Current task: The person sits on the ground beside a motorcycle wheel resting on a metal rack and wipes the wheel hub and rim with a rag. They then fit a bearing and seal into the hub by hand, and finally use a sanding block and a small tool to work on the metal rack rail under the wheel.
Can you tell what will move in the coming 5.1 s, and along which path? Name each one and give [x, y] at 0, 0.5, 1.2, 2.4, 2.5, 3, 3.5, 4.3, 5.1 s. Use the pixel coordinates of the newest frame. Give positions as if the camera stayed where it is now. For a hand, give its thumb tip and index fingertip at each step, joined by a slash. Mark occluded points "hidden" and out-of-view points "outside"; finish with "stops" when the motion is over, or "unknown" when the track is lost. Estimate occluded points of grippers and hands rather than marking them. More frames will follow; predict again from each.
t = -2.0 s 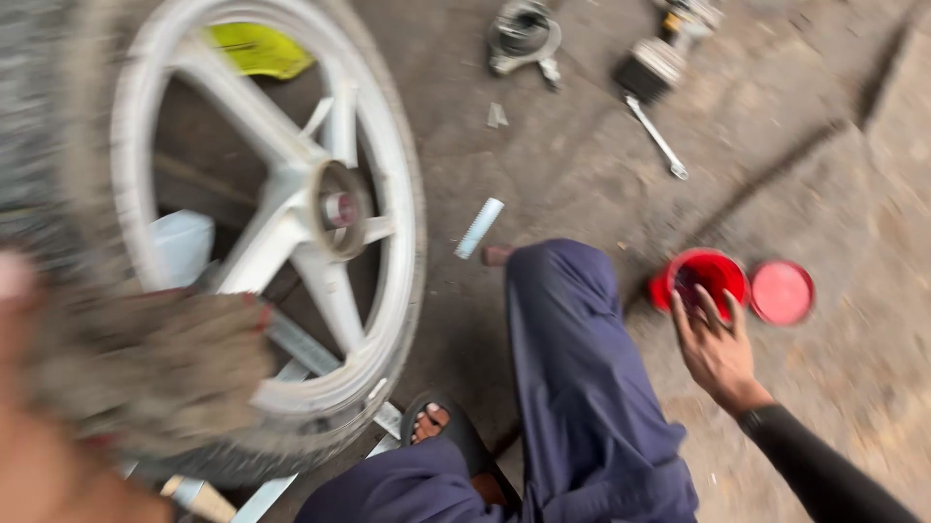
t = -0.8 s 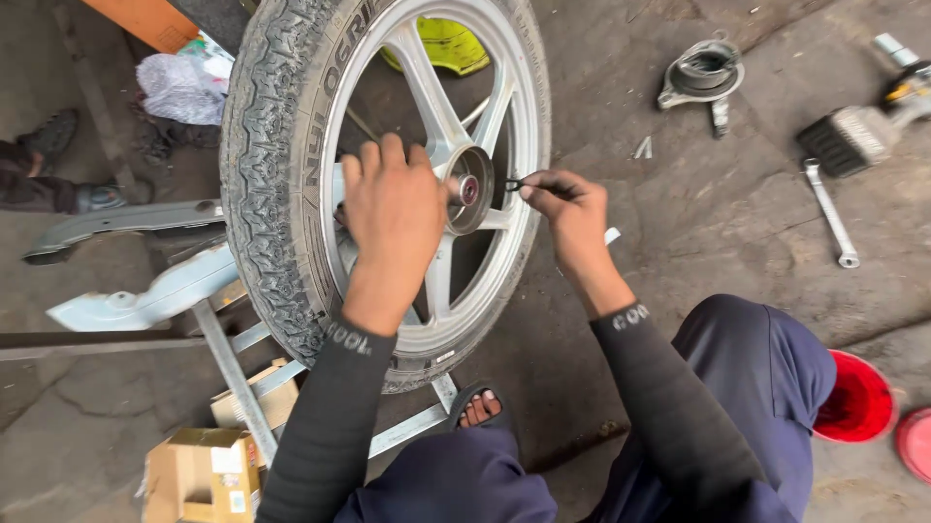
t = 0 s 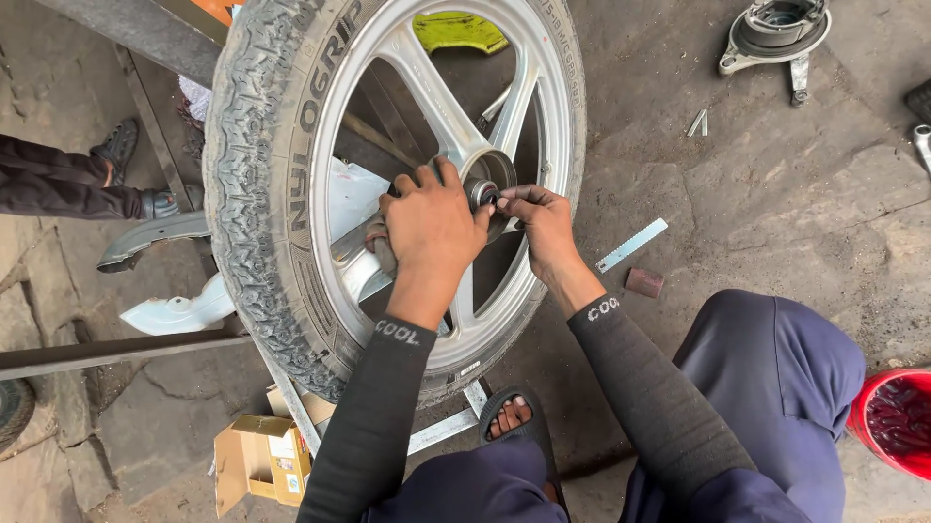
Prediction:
motorcycle wheel with silver spokes: [422, 186] [421, 179] [419, 184] [417, 242] [414, 247] [377, 272] [388, 246] [437, 189] [433, 190]
dirty grey-brown rag: [381, 247] [391, 245] [388, 244] [515, 227] [508, 219] [527, 223] [620, 236] [531, 257] [528, 255]
left hand: [490, 217]/[439, 161] [489, 203]/[437, 158] [484, 202]/[436, 158] [296, 290]/[262, 262] [300, 288]/[261, 260] [312, 310]/[289, 278] [308, 291]/[296, 259] [301, 269]/[301, 240] [301, 243]/[299, 225]
right hand: [505, 203]/[502, 195] [514, 214]/[524, 183] [496, 252]/[502, 193] [540, 225]/[533, 196] [517, 225]/[507, 197] [547, 185]/[538, 182] [637, 204]/[630, 197] [544, 255]/[542, 234] [556, 258]/[566, 239]

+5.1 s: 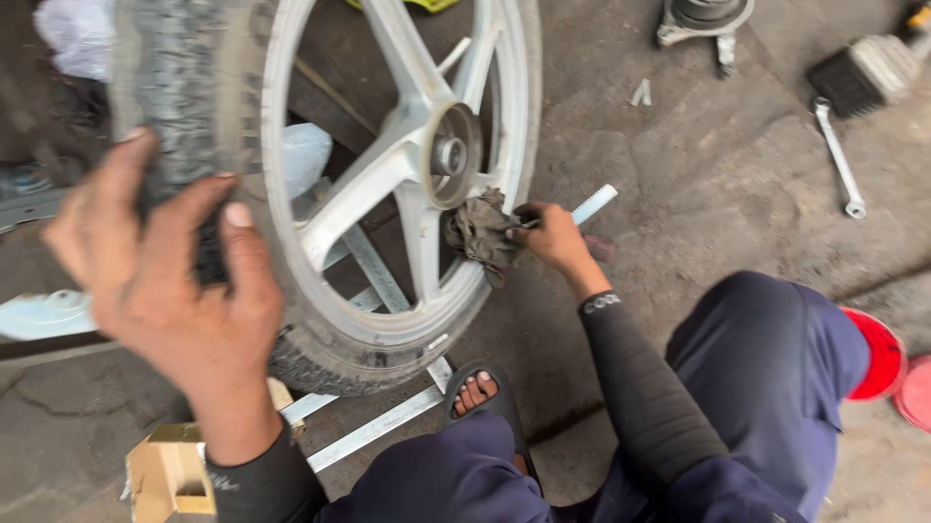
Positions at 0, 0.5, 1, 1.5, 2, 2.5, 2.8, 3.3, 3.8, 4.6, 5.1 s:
motorcycle wheel with silver spokes: [381, 153] [384, 191] [364, 252] [389, 254] [377, 273] [381, 263] [389, 251] [397, 229] [380, 164] [398, 107] [398, 107]
dirty grey-brown rag: [482, 232] [502, 267] [512, 266] [525, 242] [522, 223] [515, 257] [518, 259] [517, 261] [486, 216] [465, 253] [496, 257]
left hand: [228, 217]/[224, 197] [294, 263]/[267, 223] [277, 288]/[263, 262] [281, 293]/[273, 268] [268, 303]/[259, 282] [272, 306]/[262, 284] [274, 306]/[267, 284] [274, 290]/[268, 266] [220, 229]/[197, 203] [448, 253]/[477, 245] [488, 252]/[494, 238]
right hand: [509, 233]/[518, 213] [489, 192]/[479, 161] [504, 205]/[499, 174] [528, 196]/[527, 166] [523, 189]/[528, 162] [517, 219]/[518, 185] [517, 221]/[517, 187] [514, 217]/[512, 188] [583, 198]/[589, 182] [489, 258]/[476, 244] [526, 270]/[524, 232]

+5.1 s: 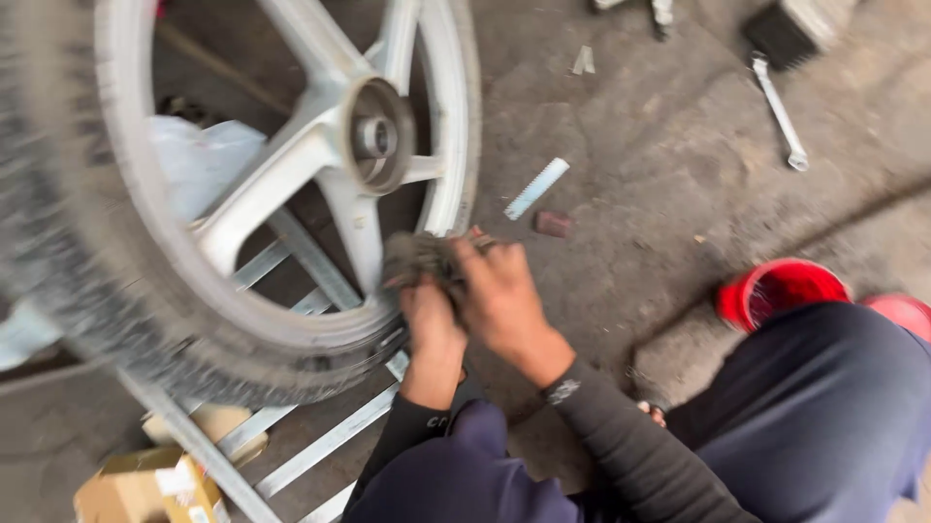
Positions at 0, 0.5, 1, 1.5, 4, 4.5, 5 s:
dirty grey-brown rag: [433, 264] [440, 268] [426, 247] [466, 298] outside outside [364, 499]
round metal drum brake panel: [640, 6] [640, 6] [640, 6] [640, 6] hidden [401, 417] [437, 372]
left hand: [429, 259]/[434, 243] [426, 281]/[434, 263] [437, 264]/[427, 249] [468, 299]/[467, 307] outside outside [369, 511]/[376, 480]
right hand: [462, 276]/[451, 237] [454, 306]/[429, 251] [510, 217]/[510, 184] [549, 206]/[572, 210] unknown

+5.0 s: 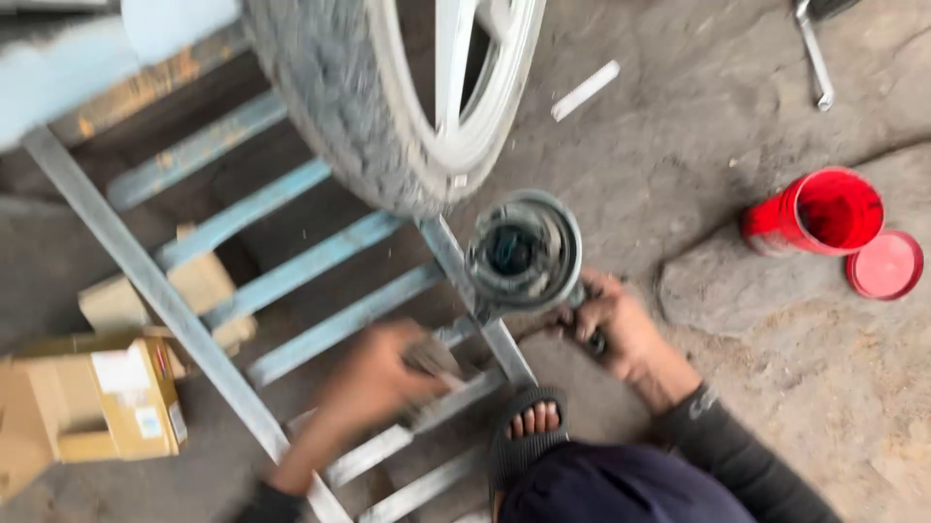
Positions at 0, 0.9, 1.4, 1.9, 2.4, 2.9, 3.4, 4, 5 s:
dirty grey-brown rag: [432, 370] [398, 400] [427, 378] [447, 289] [443, 305] [428, 350] [461, 440] [458, 354] [408, 285]
round metal drum brake panel: [524, 254] [441, 337] [502, 325] [548, 359] [528, 371] [518, 416] [463, 386] [471, 348] [507, 348]
small brown and green sandpaper piece: hidden hidden hidden hidden hidden hidden hidden [559, 307] [573, 276]
left hand: [441, 379]/[442, 356] [385, 339]/[396, 344] [398, 309]/[395, 327] [451, 345]/[458, 311] [462, 307]/[454, 281] [415, 328]/[414, 313] [441, 394]/[453, 389] [456, 301]/[420, 297] [480, 279]/[438, 241]
right hand: [581, 331]/[551, 280] [488, 380]/[495, 369] [464, 357]/[460, 358] [494, 358]/[503, 341] [500, 347]/[508, 331] [612, 376]/[565, 348] [551, 358]/[548, 361] [577, 309]/[578, 291] [576, 273]/[567, 252]

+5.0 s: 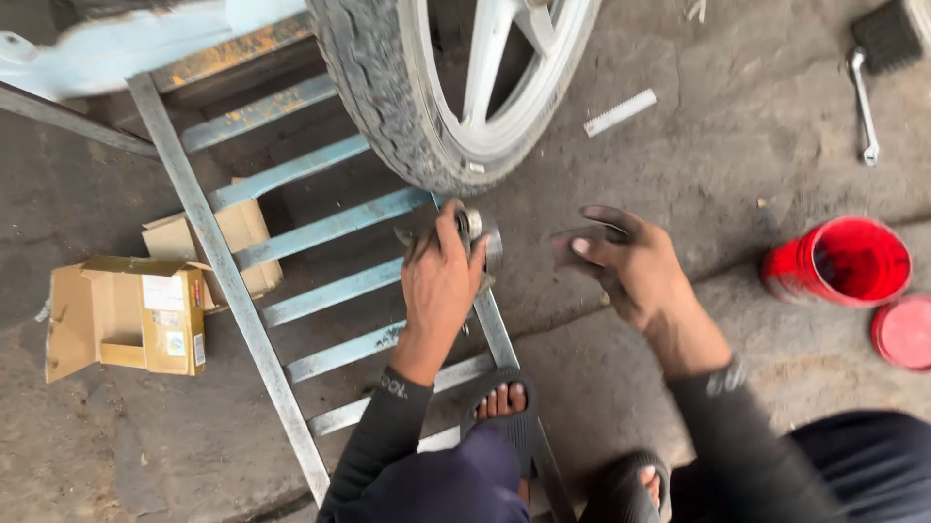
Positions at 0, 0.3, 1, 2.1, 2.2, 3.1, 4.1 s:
dirty grey-brown rag: [422, 240] [415, 263] [423, 247] [426, 255] [425, 255] [426, 268] [416, 259]
small brown and green sandpaper piece: [575, 247] [552, 229] [489, 221] [480, 210] [483, 220] [483, 229] [492, 229]
left hand: [487, 241]/[452, 202] [488, 245]/[457, 209] [487, 245]/[464, 205] [483, 253]/[464, 217] [483, 252]/[464, 214] [482, 254]/[464, 220] [482, 249]/[455, 201]
right hand: [576, 242]/[572, 226] [553, 242]/[548, 232] [484, 227]/[492, 220] [485, 220]/[481, 209] [484, 225]/[482, 219] [491, 222]/[485, 209] [498, 229]/[500, 222]

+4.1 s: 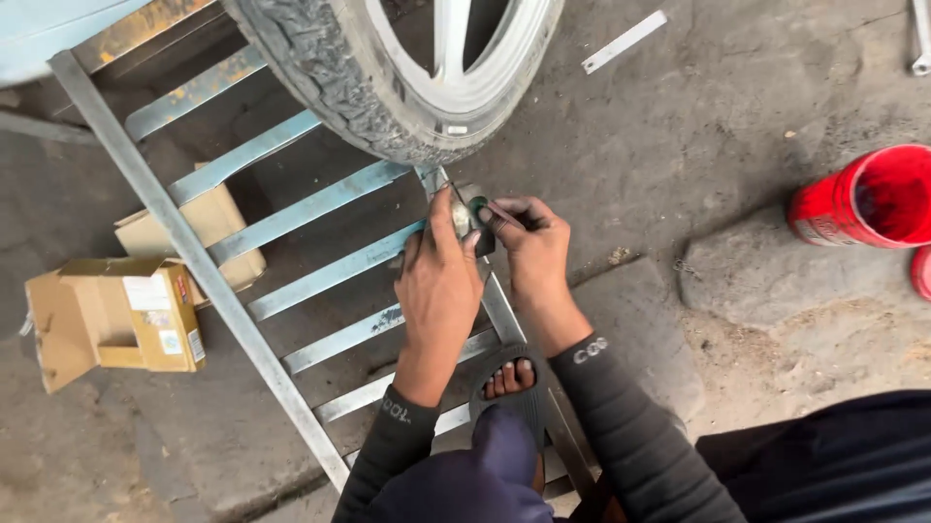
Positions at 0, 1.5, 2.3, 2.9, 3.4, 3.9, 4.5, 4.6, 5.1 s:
dirty grey-brown rag: [403, 261] hidden hidden hidden [472, 289] [397, 338] [462, 299] [467, 310] [467, 300]
round metal drum brake panel: [465, 218] [461, 222] [454, 227] [451, 220] [460, 225] [455, 224] [461, 231] [466, 243] [450, 235]
small brown and green sandpaper piece: [487, 214] [506, 207] [469, 196] [465, 185] [481, 185] [486, 203] [502, 202] [490, 228] [472, 234]
left hand: [476, 241]/[441, 192] [473, 241]/[438, 193] [471, 247]/[437, 197] [468, 243]/[439, 197] [473, 242]/[428, 190] [414, 319]/[404, 304] [448, 249]/[436, 248] [445, 247]/[433, 226] [446, 255]/[429, 215]
right hand: [494, 214]/[497, 205] [494, 210]/[500, 211] [473, 191]/[479, 193] [471, 191]/[481, 197] [475, 189]/[486, 197] [482, 204]/[487, 217] [500, 213]/[503, 213] [493, 225]/[497, 224] [478, 237]/[483, 236]

